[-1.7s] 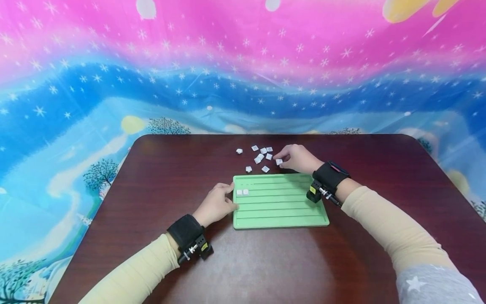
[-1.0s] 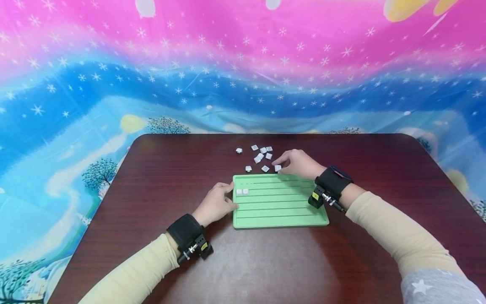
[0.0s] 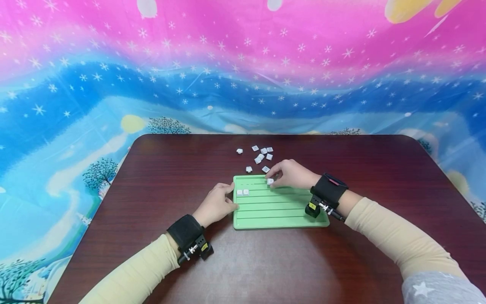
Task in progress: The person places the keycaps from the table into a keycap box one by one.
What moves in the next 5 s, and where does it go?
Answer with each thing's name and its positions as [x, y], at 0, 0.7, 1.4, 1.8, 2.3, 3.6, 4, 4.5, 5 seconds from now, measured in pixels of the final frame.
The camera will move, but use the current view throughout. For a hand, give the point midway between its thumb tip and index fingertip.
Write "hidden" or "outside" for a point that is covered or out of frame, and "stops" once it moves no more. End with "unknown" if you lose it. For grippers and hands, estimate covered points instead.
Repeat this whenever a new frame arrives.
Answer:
white keycap: [270, 181] [264, 186] [255, 191] stops
right hand: [272, 185] [265, 190] [256, 194] [253, 195] [253, 195] [256, 193] [257, 170] [267, 153] [268, 157]

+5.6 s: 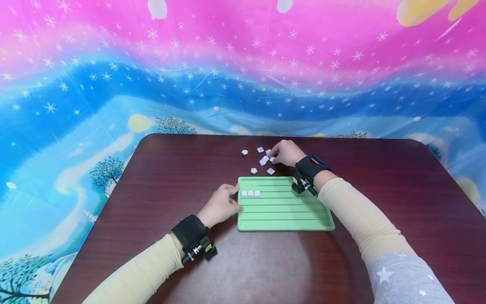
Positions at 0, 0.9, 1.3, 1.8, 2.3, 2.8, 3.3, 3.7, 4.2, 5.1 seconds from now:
white keycap: [273, 160] [274, 159] [275, 159] [276, 161] [279, 162] [281, 166] [280, 172] [279, 177] [275, 182] [267, 190]
right hand: [274, 159] [274, 159] [276, 159] [277, 161] [279, 163] [283, 167] [282, 174] [280, 178] [276, 184] [268, 192]

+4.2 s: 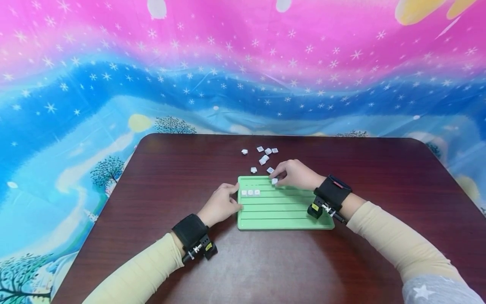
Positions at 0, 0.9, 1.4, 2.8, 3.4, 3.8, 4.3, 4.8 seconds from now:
white keycap: [275, 181] [266, 189] [263, 191] stops
right hand: [275, 183] [268, 192] [264, 194] [267, 195] [267, 174] [265, 165] [268, 171] [270, 171]

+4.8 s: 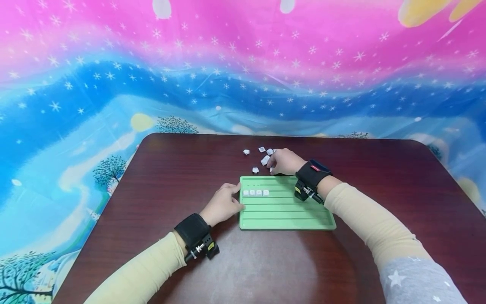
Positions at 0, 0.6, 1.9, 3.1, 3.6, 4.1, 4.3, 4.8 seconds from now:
white keycap: [272, 169] [274, 167] [279, 169] [280, 175] [280, 176] [279, 179] [278, 180] [275, 187]
right hand: [272, 171] [274, 169] [281, 172] [280, 180] [280, 181] [280, 183] [280, 183] [276, 191]

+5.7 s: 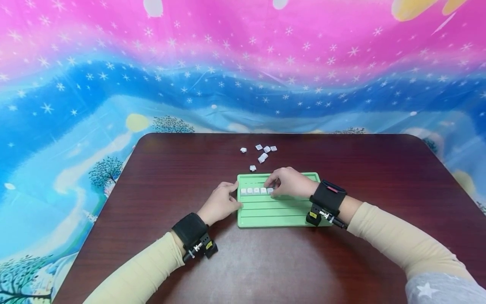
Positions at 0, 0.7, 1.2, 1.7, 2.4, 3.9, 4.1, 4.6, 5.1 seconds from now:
right hand: [271, 193] [271, 193] [271, 194] [271, 188] [263, 159] stops

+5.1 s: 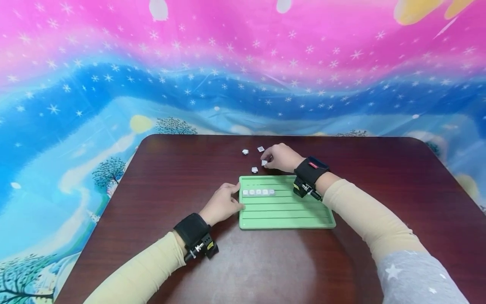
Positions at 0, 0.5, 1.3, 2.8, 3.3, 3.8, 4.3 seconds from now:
white keycap: [264, 163] [269, 168] [276, 174] [278, 191] stops
right hand: [266, 164] [270, 169] [278, 176] [281, 194] stops

